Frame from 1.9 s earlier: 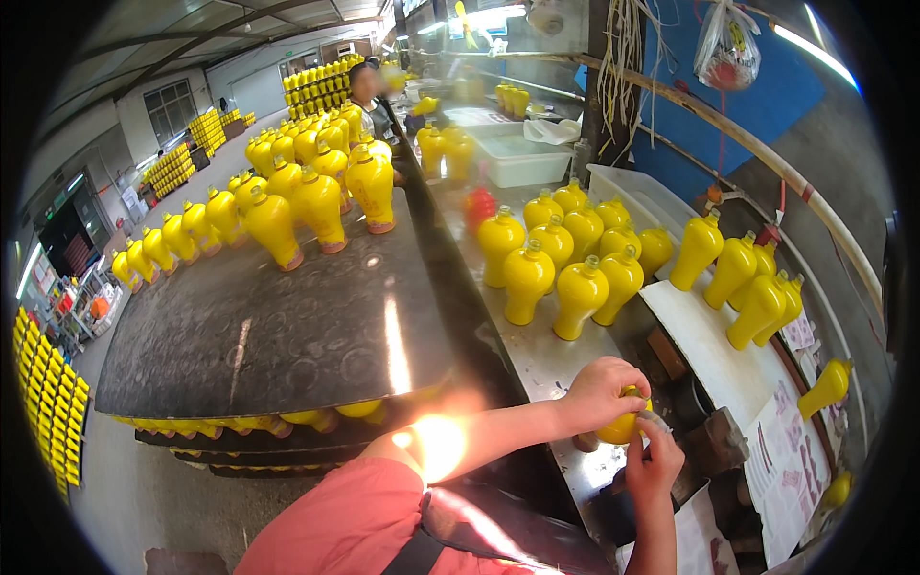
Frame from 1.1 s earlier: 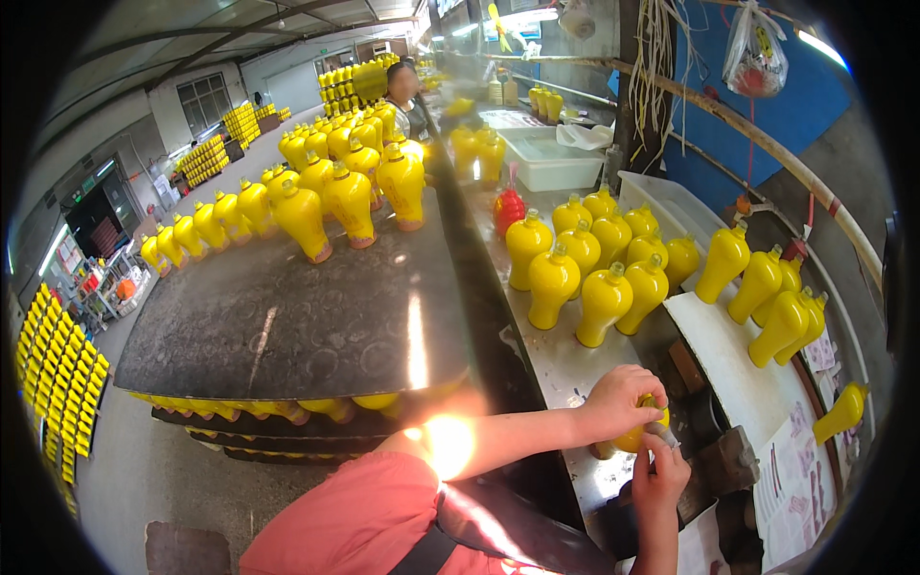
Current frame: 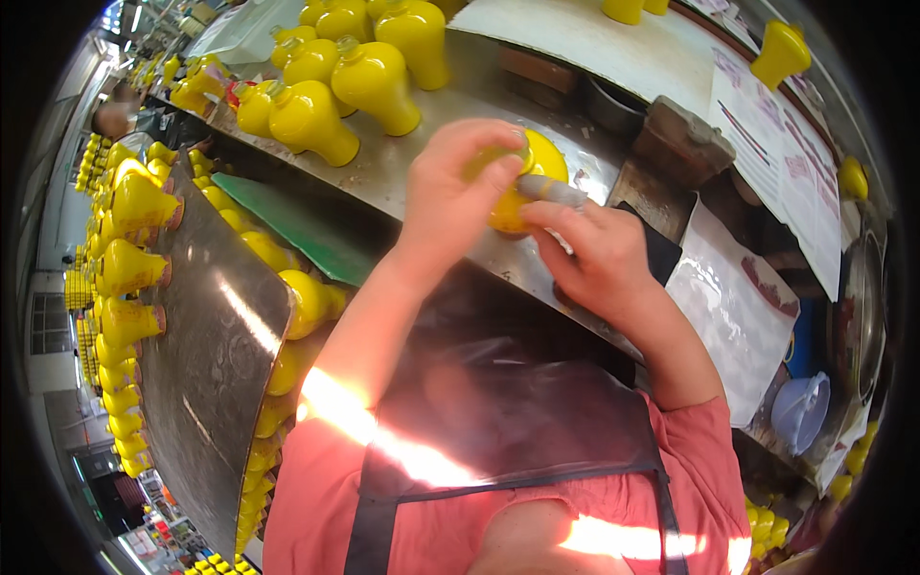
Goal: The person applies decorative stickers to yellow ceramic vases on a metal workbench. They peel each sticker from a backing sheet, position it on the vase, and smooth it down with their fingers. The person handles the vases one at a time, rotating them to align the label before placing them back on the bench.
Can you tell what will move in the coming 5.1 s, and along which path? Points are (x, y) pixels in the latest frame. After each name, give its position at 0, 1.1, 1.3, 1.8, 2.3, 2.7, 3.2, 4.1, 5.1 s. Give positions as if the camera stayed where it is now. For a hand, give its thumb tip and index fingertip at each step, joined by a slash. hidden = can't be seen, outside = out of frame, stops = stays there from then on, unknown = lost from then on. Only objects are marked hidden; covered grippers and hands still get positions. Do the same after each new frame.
yellow vase with decals: (520, 184) (512, 186) (506, 185) (514, 192) (520, 212) (522, 216) (526, 213) (526, 208) (524, 216)
brown scraper: (563, 292) (558, 282) (559, 276) (585, 262) (578, 271) (574, 280) (580, 275) (587, 278) (574, 283)
left hand: (509, 161)/(513, 144) (514, 164)/(507, 144) (507, 155)/(499, 139) (505, 129)/(500, 110) (507, 187)/(515, 148) (516, 208)/(518, 157) (519, 199)/(522, 154) (529, 197)/(524, 143) (514, 205)/(511, 147)
right hand: (541, 227)/(528, 216) (539, 214)/(530, 198) (542, 199)/(531, 181) (551, 159)/(538, 133) (536, 197)/(533, 155) (532, 213)/(532, 166) (546, 195)/(537, 168) (552, 189)/(540, 168) (540, 204)/(536, 168)

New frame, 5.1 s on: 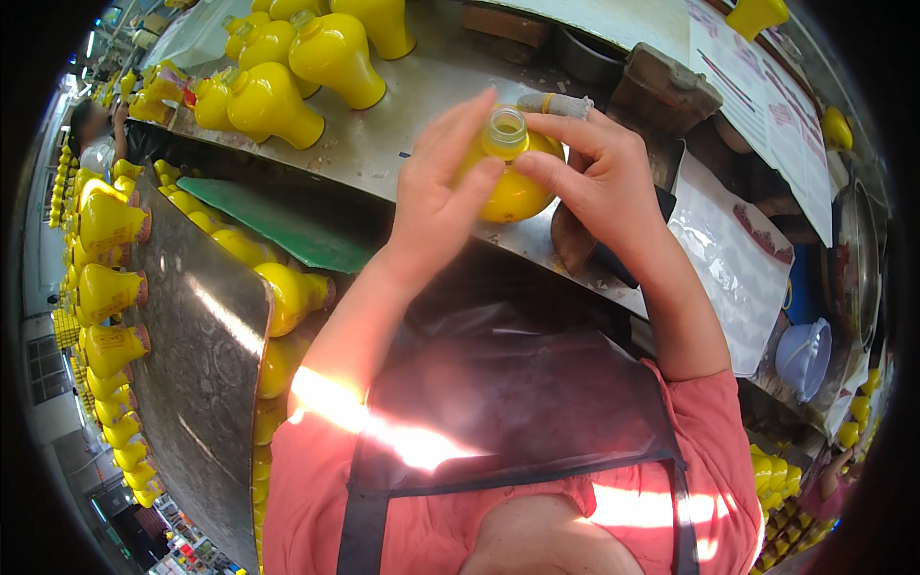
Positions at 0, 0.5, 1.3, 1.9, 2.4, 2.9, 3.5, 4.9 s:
yellow vase with decals: (509, 172) (512, 167) (514, 171) (512, 178) (479, 127) (360, 114) (121, 320) (123, 423)
brown scraper: (571, 240) (551, 284) (590, 234) (565, 260) (598, 191) (608, 189) (591, 134) (555, 99)
left hand: (497, 163)/(488, 102) (484, 157)/(495, 104) (502, 159)/(497, 98) (530, 137)/(513, 123) (464, 45)/(452, 50) (292, 10)/(301, 4) (42, 291)/(56, 298) (96, 396)/(101, 407)
right hand: (526, 158)/(516, 121) (537, 203)/(520, 172) (547, 115)/(529, 91) (559, 170)/(554, 141) (558, 100)/(536, 79) (563, 101)/(541, 89) (509, 48)/(490, 44) (491, 51)/(482, 53)

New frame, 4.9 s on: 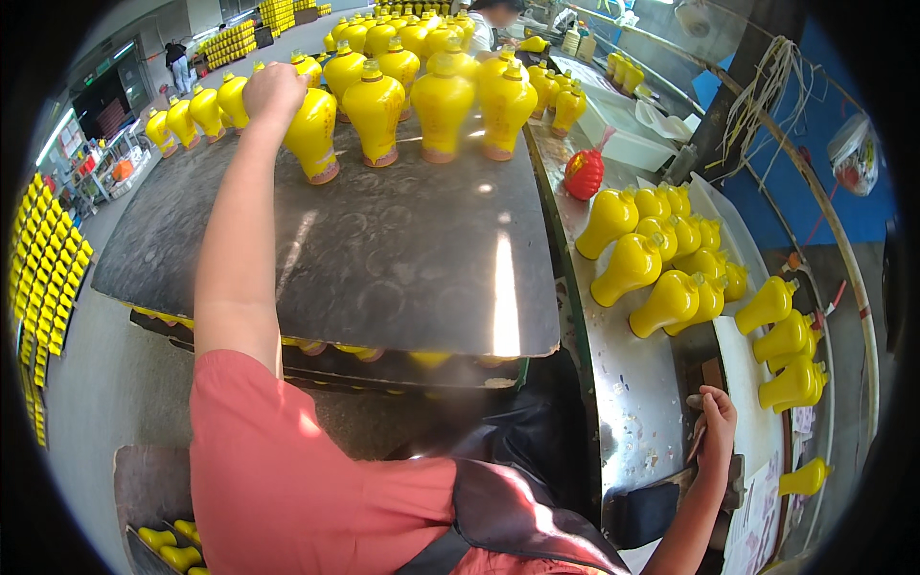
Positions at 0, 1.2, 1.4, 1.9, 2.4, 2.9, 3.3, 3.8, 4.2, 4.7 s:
plain yellow vase: (628, 267) (628, 267) (632, 267) (698, 332) (695, 501) (690, 496) (692, 497) (699, 493) stops
brown scraper: (696, 440) (683, 515) (680, 537) (666, 550) (653, 561) (645, 544) (636, 545) outside outside outside
left hand: (307, 77)/(288, 81) (664, 237)/(664, 217) (642, 242)/(641, 227) (704, 303)/(710, 291) (745, 476)/(747, 472) (686, 503)/(696, 476) (685, 507)/(706, 465) (685, 499)/(703, 462) (676, 500)/(698, 461) (677, 501)/(696, 460)
right hand: (706, 394)/(702, 389) (701, 465)/(698, 457) (706, 485)/(701, 479) (693, 502)/(692, 494) (687, 523)/(699, 513) (676, 518)/(706, 518) (677, 518)/(695, 515) outside outside outside

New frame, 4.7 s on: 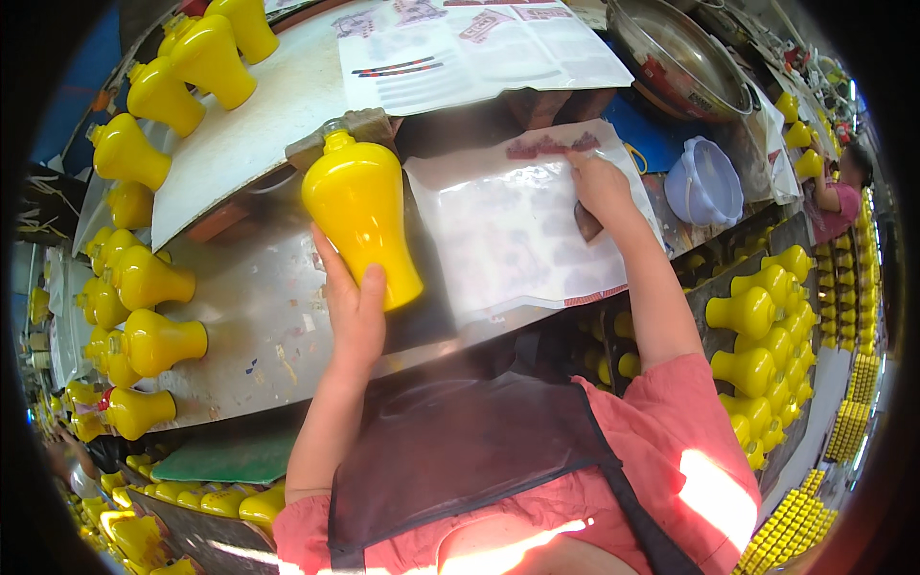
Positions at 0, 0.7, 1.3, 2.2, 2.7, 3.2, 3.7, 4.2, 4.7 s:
brown scraper: (588, 221) (568, 214) (600, 270) (513, 295) (497, 287) (479, 323) (443, 196) (492, 257) (476, 317)
red patterned decal strip: (552, 145) (527, 173) (506, 225) (394, 292) (404, 281) (400, 288) (403, 290) (396, 290) (402, 284)
left hand: (374, 264)/(316, 226) (513, 249)/(515, 233) (498, 218)/(501, 210) (336, 298)/(334, 290) (331, 293)/(323, 270) (394, 283)/(351, 239) (404, 289)/(359, 243) (416, 300)/(354, 237) (387, 282)/(347, 238)
right hand: (579, 174)/(569, 155) (537, 178)/(537, 174) (547, 232)/(519, 199) (427, 272)/(458, 273) (437, 220)/(443, 203) (423, 274)/(425, 207) (392, 133)/(356, 123) (431, 195)/(426, 153) (414, 268)/(418, 200)

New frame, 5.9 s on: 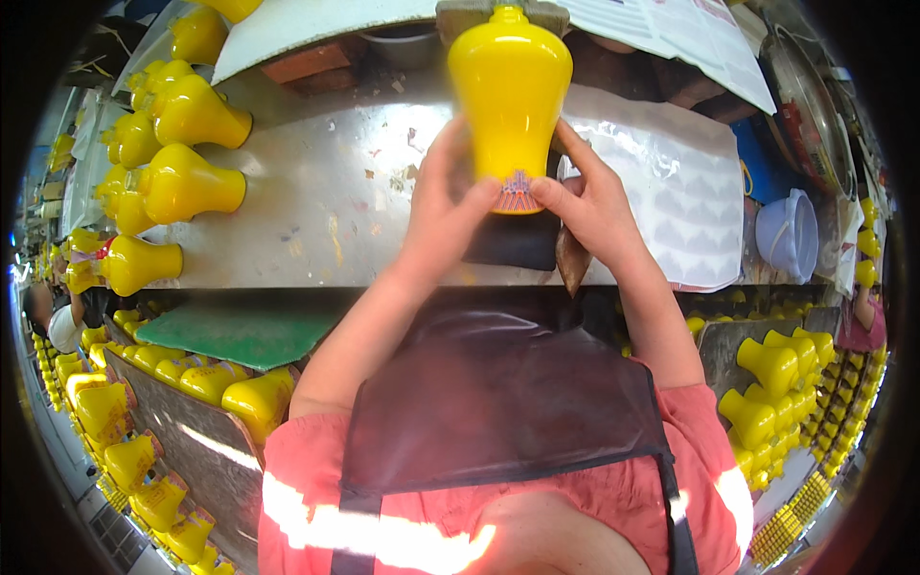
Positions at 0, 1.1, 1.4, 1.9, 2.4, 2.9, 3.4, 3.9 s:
brown scraper: (572, 256) (545, 192) (547, 184) (586, 190) (536, 310) (538, 168) (553, 180) (578, 263)
left hand: (494, 186)/(463, 124) (491, 182)/(464, 117) (490, 177)/(461, 118) (504, 234)/(474, 169) (514, 236)/(479, 171) (506, 235)/(472, 169) (508, 246)/(488, 182) (513, 247)/(481, 178)
right hand: (536, 187)/(553, 122) (564, 184)/(568, 149) (566, 180)/(571, 150) (602, 158)/(593, 137) (539, 253)/(558, 178) (560, 191)/(550, 167) (577, 188)/(574, 158) (586, 191)/(573, 168)

